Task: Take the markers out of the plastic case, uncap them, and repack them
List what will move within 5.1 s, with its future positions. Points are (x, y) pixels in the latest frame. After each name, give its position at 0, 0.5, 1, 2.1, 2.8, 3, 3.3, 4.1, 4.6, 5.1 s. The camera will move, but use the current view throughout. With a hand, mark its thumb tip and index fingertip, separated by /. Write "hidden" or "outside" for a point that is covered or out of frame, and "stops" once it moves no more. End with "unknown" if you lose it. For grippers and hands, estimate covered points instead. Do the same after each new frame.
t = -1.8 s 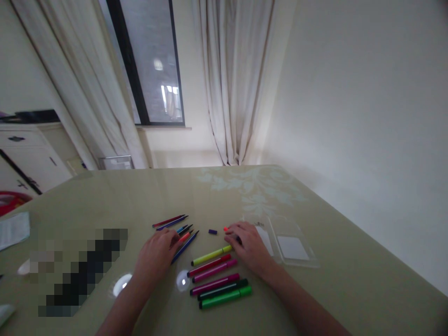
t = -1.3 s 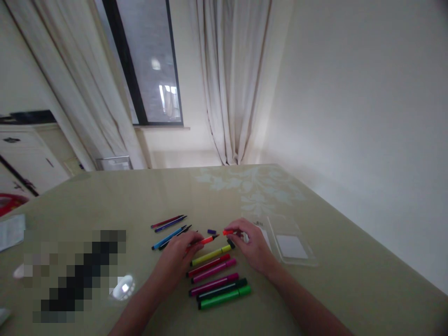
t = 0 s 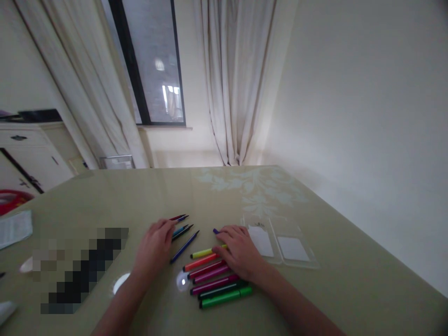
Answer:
purple marker: (178, 220) (177, 224) (204, 237) (211, 262) (209, 265) stops
black marker: (181, 233) (181, 233) (181, 233) (181, 233) (191, 230) (204, 236) (207, 239) (214, 247) (208, 259) (208, 259)
dark blue marker: (185, 246) (185, 246) (185, 246) (185, 246) (185, 246) (185, 246) (185, 246) (185, 246) (186, 245) (191, 237)
purple marker cap: (216, 231) (225, 231) (227, 230) hidden hidden hidden hidden hidden hidden hidden
black marker cap: (233, 244) (233, 244) (233, 244) (232, 242) (234, 230) (233, 229) (231, 232) hidden hidden hidden
left hand: (177, 228)/(180, 226) (173, 227)/(175, 227) (197, 236)/(200, 237) (207, 254)/(203, 258) (189, 233)/(189, 232) (200, 238)/(202, 237) (204, 242)/(205, 242) (211, 251)/(211, 253) (187, 239)/(186, 241) (194, 238)/(195, 238)
right hand: (213, 247)/(214, 239) (225, 235)/(226, 233) (229, 231)/(226, 231) (232, 241)/(229, 241) (235, 231)/(227, 229) (235, 231)/(227, 228) (230, 235)/(227, 230) (238, 225)/(233, 224) (235, 240)/(233, 239) (235, 236)/(232, 233)

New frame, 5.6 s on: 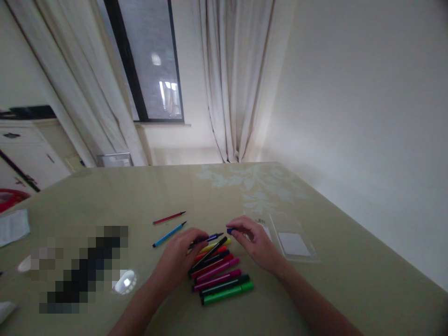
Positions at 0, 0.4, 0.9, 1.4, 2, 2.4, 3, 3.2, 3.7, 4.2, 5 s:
dark blue marker: (207, 239) (206, 239) (208, 239) (212, 240) (214, 249) (208, 250) stops
light blue marker: (169, 235) (169, 235) (169, 235) (169, 235) (169, 235) (173, 232) (207, 236) (215, 238) (213, 240) (209, 246) (209, 246)
maroon marker: (169, 217) (169, 217) (169, 217) (169, 217) (169, 217) (169, 217) (169, 217) (169, 217) (169, 217) (170, 218) (210, 230)
light blue marker cap: hidden hidden hidden hidden (239, 225) (236, 226) (232, 227) (227, 232) hidden hidden hidden
maroon marker cap: hidden hidden hidden hidden (243, 237) (243, 237) (243, 237) (243, 237) (243, 237) (243, 237) (238, 225)
left hand: (207, 242)/(209, 241) (206, 241)/(208, 240) (207, 241)/(209, 240) (211, 243)/(214, 243) (213, 249)/(214, 251) (171, 231)/(171, 230) (204, 237)/(207, 237) (208, 239)/(210, 240) (213, 241)/(215, 244) (163, 225)/(162, 216) (200, 232)/(203, 231)
right hand: (232, 232)/(227, 227) (231, 236)/(238, 236) (232, 232)/(232, 225) (226, 239)/(227, 236) (241, 220)/(236, 218) (238, 227)/(235, 229) (228, 230)/(226, 222) (224, 235)/(224, 227) (229, 228)/(228, 224) (246, 242)/(240, 234) (235, 228)/(232, 226)

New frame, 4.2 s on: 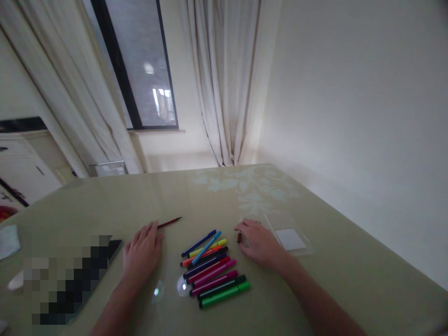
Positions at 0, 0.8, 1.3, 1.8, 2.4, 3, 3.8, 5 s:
orange marker: (201, 257) (201, 257) (201, 257) (201, 257) (201, 257) (220, 251) (178, 253) (188, 245)
black marker: (206, 260) (206, 260) (206, 260) (206, 260) (206, 260) (216, 255) hidden hidden
dark blue marker: (199, 244) (199, 244) (199, 244) (199, 244) (199, 244) (197, 237) (195, 233) (193, 233)
light blue marker: (206, 248) (206, 248) (206, 248) (206, 248) (206, 248) (216, 234) (187, 235) (187, 234)
maroon marker: (167, 224) (206, 233) (205, 233) (212, 235) (212, 236) (206, 232) (193, 225) (193, 225)
yellow marker: (209, 247) (209, 247) (209, 247) (209, 247) (209, 247) (224, 246) (201, 234) (199, 233)
red marker: (209, 270) (209, 270) (209, 270) (209, 270) (209, 270) (220, 263) hidden hidden
pink marker: (214, 273) (214, 273) (214, 273) (214, 273) (214, 273) (224, 268) (214, 247) hidden
magenta marker: (214, 284) (214, 284) (214, 284) (214, 284) (214, 284) (218, 282) (210, 256) hidden
dark green marker: (221, 288) (221, 288) (221, 288) (221, 288) (221, 288) (223, 289) (211, 261) (229, 257)
light green marker: (225, 296) (225, 296) (225, 296) (225, 296) (225, 296) (225, 296) (215, 259) (207, 265)
clear plastic case: (275, 234) (275, 234) (275, 234) (275, 234) (275, 234) (277, 236) (258, 244) (257, 247)
maroon marker cap: (239, 238) (233, 226) (233, 227) (233, 232) hidden hidden hidden hidden
left hand: (159, 232)/(158, 222) (196, 236)/(200, 234) (197, 235)/(200, 234) (200, 239)/(202, 235) (202, 237)/(203, 238) (216, 267)/(219, 240) (213, 262)/(215, 252) (214, 243)/(213, 233)
right hand: (242, 243)/(236, 236) (230, 230)/(227, 228) (230, 229)/(227, 227) (229, 233)/(225, 230) (226, 233)/(223, 230) (265, 207)/(263, 205) (249, 225)/(248, 220) (217, 255)/(220, 242)

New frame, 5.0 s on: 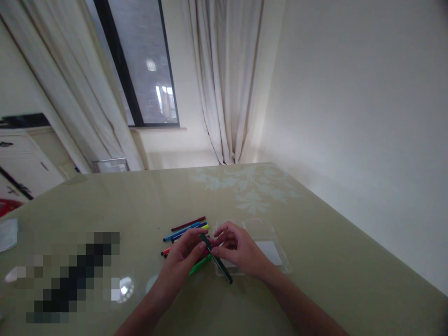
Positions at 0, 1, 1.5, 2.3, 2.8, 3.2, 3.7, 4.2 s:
magenta marker: hidden hidden hidden hidden hidden (177, 273) (177, 273) (200, 258)
dark green marker: (217, 259) (218, 253) stops
light green marker: (199, 265) hidden hidden (210, 266) (219, 252) (226, 251) stops
left hand: (207, 243)/(207, 233) (221, 283)/(226, 260) (212, 259)/(212, 255) (213, 246)/(215, 256) (218, 255)/(224, 254) (222, 279)/(230, 264) (225, 279)/(231, 270) (205, 260)/(201, 259)
right hand: (210, 256)/(214, 241) (218, 244)/(222, 241) (222, 244)/(225, 247) (211, 246)/(210, 242) (219, 232)/(221, 233) (223, 233)/(225, 233) (226, 248)/(224, 240) (225, 245)/(225, 237)

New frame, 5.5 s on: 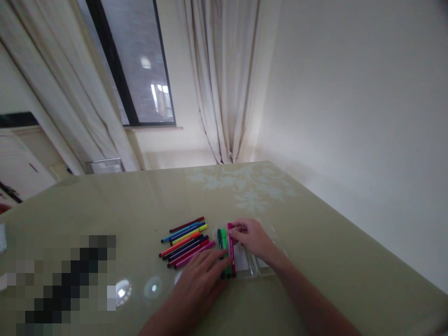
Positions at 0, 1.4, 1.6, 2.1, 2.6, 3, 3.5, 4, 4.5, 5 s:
red marker: (190, 255) (190, 255) (190, 255) (190, 255) (190, 255) (190, 255) (205, 242) (213, 247) (220, 248) (241, 248)
pink marker: (196, 255) (212, 247) (218, 241) (233, 241) (233, 242) (235, 251) (231, 253) stops
left hand: (222, 278)/(233, 259) (213, 248)/(215, 256) (215, 250)/(219, 256) (221, 260)/(225, 251) (224, 272)/(229, 254) (222, 278)/(239, 263) (207, 255)/(211, 248) (210, 246)/(212, 251) (216, 251)/(222, 250) (224, 279)/(239, 263)
right hand: (229, 230)/(227, 228) (217, 237)/(217, 239) (223, 229)/(223, 230) (232, 223)/(228, 219) (230, 226)/(228, 225) (233, 239)/(231, 236) (232, 237)/(233, 240) (215, 241)/(215, 244) (219, 238)/(219, 235) (234, 232)/(235, 233)

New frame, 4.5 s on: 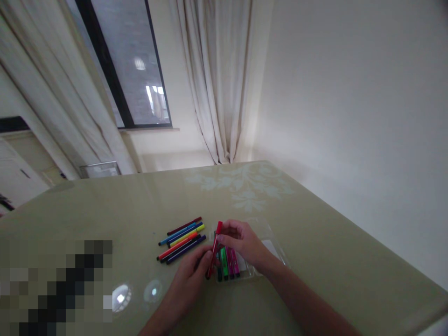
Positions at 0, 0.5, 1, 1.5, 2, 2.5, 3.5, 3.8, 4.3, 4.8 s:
purple marker: (186, 250) (186, 250) (186, 250) (186, 250) (197, 241) (189, 236) (215, 247) (219, 251) (239, 249) (236, 253)
red marker: (214, 249) (237, 248) (232, 250) (230, 250) (233, 254) stops
left hand: (214, 251)/(220, 250) (223, 279)/(238, 262) (212, 279)/(238, 262) (215, 284)/(242, 266) (192, 248)/(194, 247) (186, 242)/(187, 249) (216, 255)/(222, 258) (216, 256)/(222, 254) (222, 279)/(238, 260) (222, 280)/(239, 266)
right hand: (216, 238)/(217, 235) (233, 232)/(233, 233) (234, 237)/(233, 236) (234, 238)/(232, 239) (232, 233)/(231, 235) (228, 232)/(227, 234) (217, 238)/(218, 232) (218, 237)/(218, 232) (234, 238)/(236, 237) (237, 244)/(237, 242)

